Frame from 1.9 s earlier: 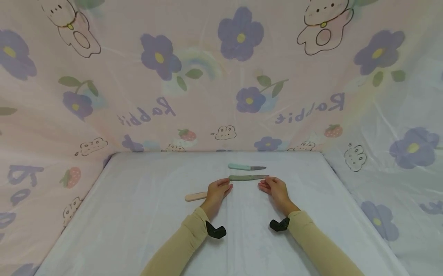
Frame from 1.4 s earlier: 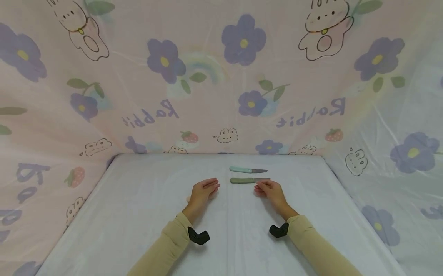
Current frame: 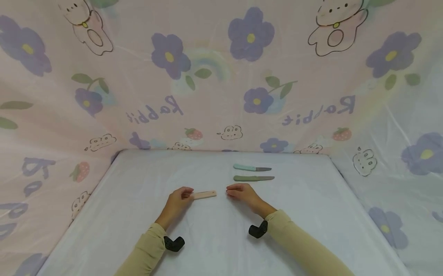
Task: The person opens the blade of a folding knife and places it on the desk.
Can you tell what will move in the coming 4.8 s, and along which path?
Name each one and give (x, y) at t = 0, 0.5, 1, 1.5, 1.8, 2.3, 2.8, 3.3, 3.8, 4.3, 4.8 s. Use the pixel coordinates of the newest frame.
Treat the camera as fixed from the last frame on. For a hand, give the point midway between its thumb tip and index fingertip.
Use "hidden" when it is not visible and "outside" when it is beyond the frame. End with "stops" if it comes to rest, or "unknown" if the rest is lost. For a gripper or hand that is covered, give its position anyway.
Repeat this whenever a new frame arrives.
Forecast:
pink folding knife: (203, 195) (204, 195) (206, 194) (209, 192) (212, 196) (219, 199) (224, 205) (225, 209) (227, 209) stops
left hand: (194, 195) (198, 198) (203, 196) (204, 189) (209, 189) (215, 191) (220, 196) (221, 199) (223, 198) stops
right hand: (229, 192) (221, 192) (222, 192) (225, 193) (224, 192) (223, 198) (225, 203) (226, 206) (228, 205) (232, 204) (233, 202)

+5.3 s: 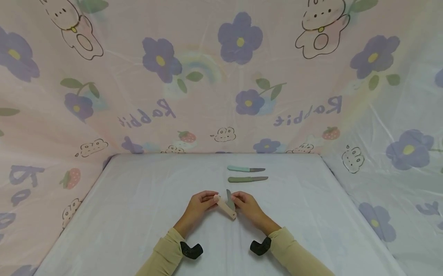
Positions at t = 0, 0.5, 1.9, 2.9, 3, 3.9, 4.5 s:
pink folding knife: (227, 208) (228, 208) (238, 201) (245, 194) (246, 193) (249, 189) (249, 189)
left hand: (219, 198) (219, 197) (223, 192) (229, 189) stops
right hand: (233, 199) (236, 199) (255, 193) (266, 189) (267, 189) (270, 189) (270, 190)

